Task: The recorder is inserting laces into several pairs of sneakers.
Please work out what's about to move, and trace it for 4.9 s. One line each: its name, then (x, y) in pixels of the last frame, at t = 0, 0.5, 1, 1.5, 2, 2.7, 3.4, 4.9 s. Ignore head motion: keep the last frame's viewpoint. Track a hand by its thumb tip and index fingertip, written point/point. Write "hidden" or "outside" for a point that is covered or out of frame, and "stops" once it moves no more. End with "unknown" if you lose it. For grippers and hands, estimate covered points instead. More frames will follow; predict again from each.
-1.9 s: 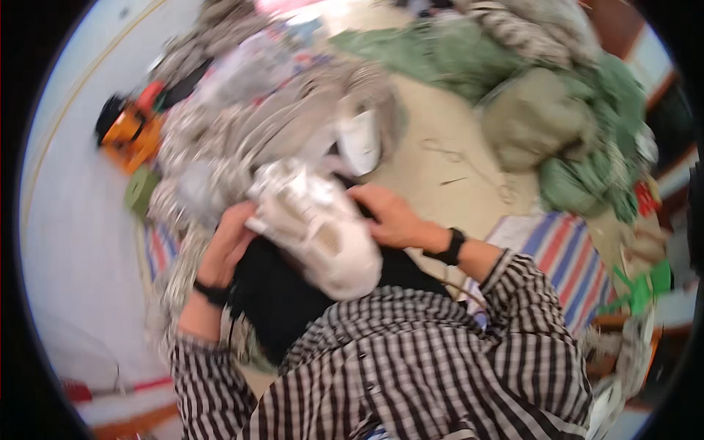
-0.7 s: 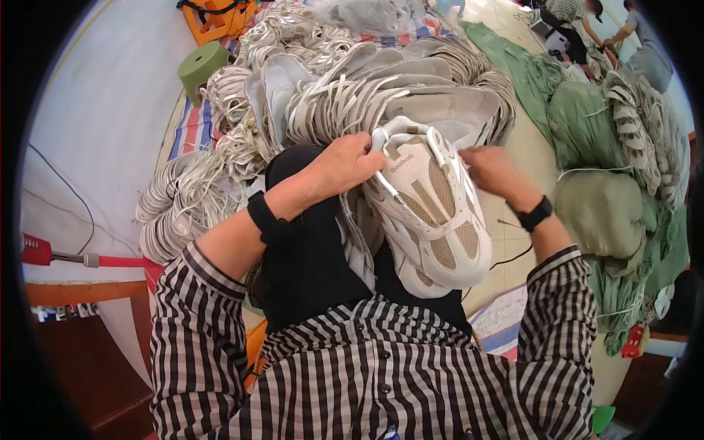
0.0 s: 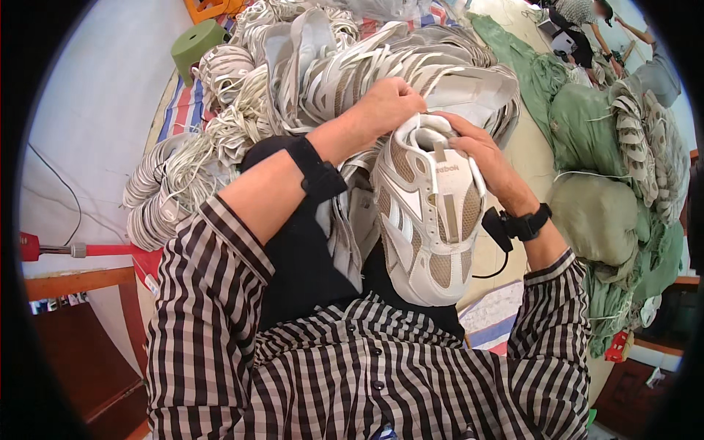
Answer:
nested stack of beige and white sneaker uppers: (438, 198) (451, 207) (496, 235) (511, 257) (475, 208) (461, 208) (470, 205) (478, 205)
left hand: (424, 105)/(419, 107) (435, 151)/(443, 130) (517, 190)/(521, 173) (534, 218)/(544, 193) (487, 159)/(492, 143) (447, 141)/(454, 131) (230, 179)/(234, 180) (251, 198)/(250, 203)
right hand: (451, 142)/(427, 120) (480, 166)/(459, 137) (544, 200)/(531, 171) (559, 221)/(553, 190) (510, 166)/(496, 144) (492, 150)/(473, 136) (533, 170)/(521, 162) (541, 170)/(528, 168)

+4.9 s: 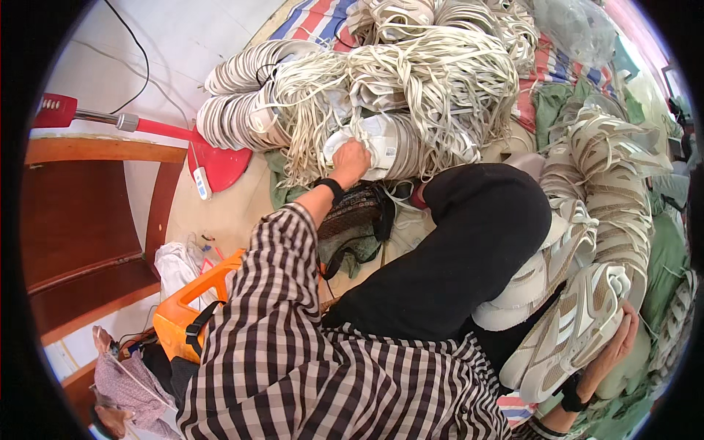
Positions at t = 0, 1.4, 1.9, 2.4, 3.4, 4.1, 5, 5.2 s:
flat white shoelace: hidden (554, 270) (553, 234) (440, 289) (596, 408) outside (506, 374) (503, 374)
left hand: (364, 151)/(358, 154) (377, 170)/(370, 166) (330, 73)/(322, 71) (234, 45)/(235, 49) (575, 430)/(565, 430) unknown
right hand: (629, 317)/(622, 306) (634, 362)/(636, 351) (640, 383)/(642, 376) (601, 431)/(607, 424) (609, 396)/(618, 391) (599, 356)/(602, 352) (581, 340)/(584, 343) (577, 340)/(583, 345)

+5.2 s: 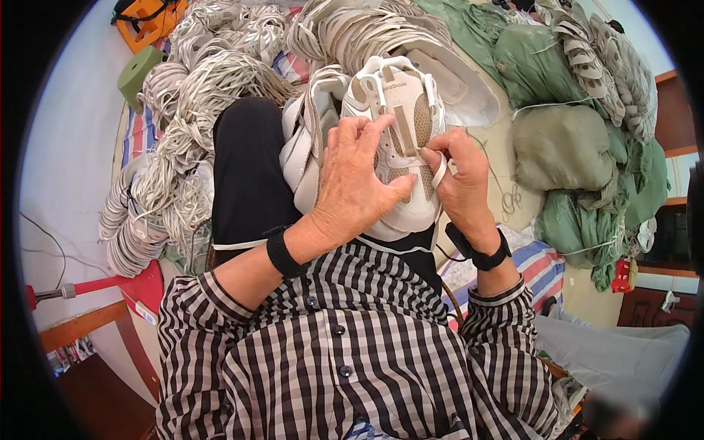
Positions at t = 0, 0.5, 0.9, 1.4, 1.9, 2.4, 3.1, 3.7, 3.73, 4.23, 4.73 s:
left hand: (400, 178)/(388, 118) (402, 178)/(386, 120) (404, 181)/(391, 119) (401, 178)/(390, 116) (405, 176)/(392, 117) (405, 178)/(396, 117) (404, 181)/(397, 118) (405, 181)/(396, 118) (404, 181)/(396, 118) (406, 179)/(397, 118) (394, 170)/(393, 137)
right hand: (424, 152)/(433, 147) (428, 155)/(428, 150) (433, 154)/(431, 148) (426, 150)/(430, 142) (430, 154)/(421, 139) (424, 152)/(413, 139) (439, 157)/(439, 147) (432, 154)/(430, 147) (431, 154)/(429, 147) (431, 155)/(429, 143) (429, 154)/(434, 148)

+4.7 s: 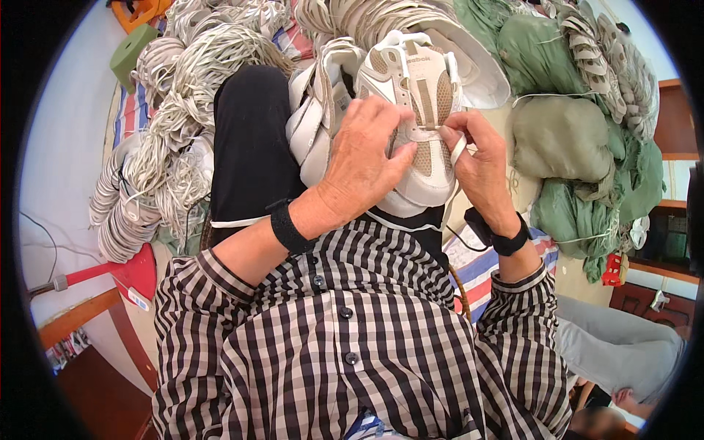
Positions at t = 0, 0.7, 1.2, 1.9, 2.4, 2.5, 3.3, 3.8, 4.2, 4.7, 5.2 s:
flat white shoelace: (396, 227) (375, 217) (301, 141) (509, 146) (362, 126) (360, 125) (413, 118) (403, 111) (404, 111) (398, 112) (422, 126)
left hand: (408, 146)/(409, 112) (397, 131)/(394, 123) (81, 235)/(79, 241) (337, 152)/(350, 124) (218, 165)/(222, 168) (191, 175)/(192, 175) (134, 191)/(138, 171) (92, 219)/(95, 220) (83, 267)/(88, 270) (94, 279)/(97, 282) (155, 137)/(168, 119)
right hand: (442, 132)/(448, 126) (461, 109)/(437, 121) (455, 109)/(441, 123) (685, 284)/(693, 248) (542, 162)/(547, 144) (504, 161)/(503, 138) (531, 183)/(529, 183) (563, 230)/(563, 227) (564, 279)/(570, 273) (535, 200)/(535, 201) (471, 129)/(466, 125)

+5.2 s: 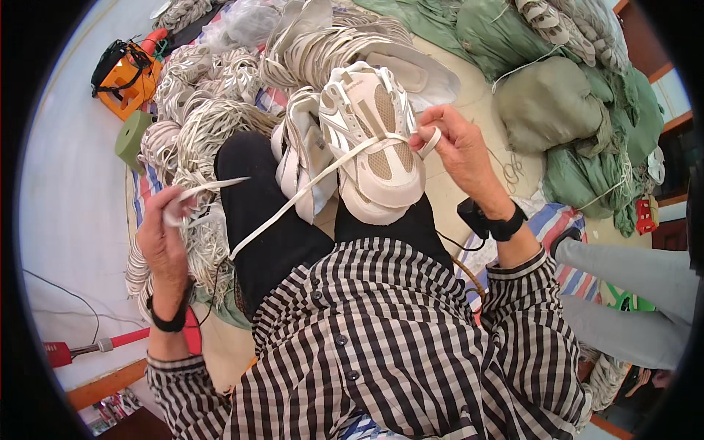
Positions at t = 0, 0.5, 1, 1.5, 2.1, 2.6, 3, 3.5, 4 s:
nested stack of beige and white sneaker uppers: (372, 125) (372, 125) (367, 125) (359, 123) (359, 123) (359, 123) (359, 123) (365, 124) (348, 116)
flat white shoelace: (372, 142) (368, 142) (362, 144) (353, 149) (337, 157) (345, 158) (356, 147) (365, 152) (343, 171)
left hand: (170, 206)/(177, 190) (274, 124)/(289, 123) (282, 139)/(299, 136) (291, 144)/(306, 139) (286, 170)/(301, 160) (377, 237)/(359, 234) (355, 175)/(351, 186) (351, 148)/(353, 154) (345, 142)/(346, 128)
right hand: (424, 128)/(418, 126) (409, 131)/(412, 125) (412, 132)/(403, 123) (421, 137)/(412, 122) (373, 212)/(367, 218) (378, 235)/(389, 228) (402, 152)/(399, 154) (396, 110)/(390, 110) (371, 145)/(369, 135)

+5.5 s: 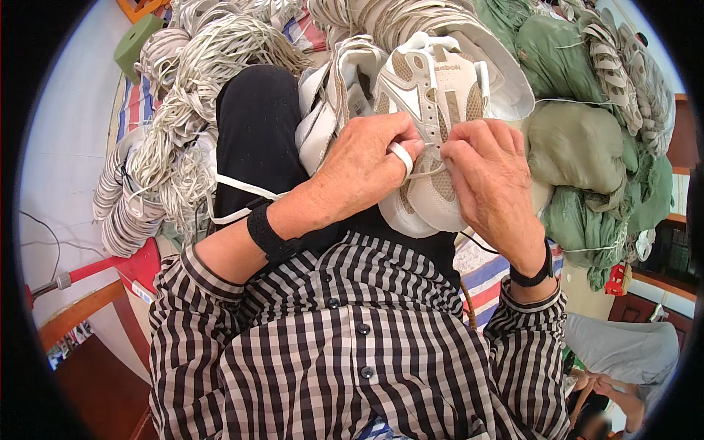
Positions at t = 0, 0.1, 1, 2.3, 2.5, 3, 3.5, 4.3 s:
flat white shoelace: (403, 159) (403, 160) (440, 171) (388, 180) (389, 181) (382, 178) (343, 186) (350, 184)
left hand: (416, 144)/(409, 148) (418, 147)/(411, 150) (434, 148)/(420, 144) (400, 164)/(407, 149) (401, 164)/(408, 149) (414, 148)/(414, 141) (433, 147)/(433, 144) (415, 133)/(394, 125)
right hand: (460, 167)/(450, 152) (460, 168)/(452, 153) (467, 155)/(460, 144) (473, 168)/(464, 150) (472, 169)/(463, 153) (470, 159)/(472, 147) (465, 139)/(466, 138) (444, 110)/(442, 109)

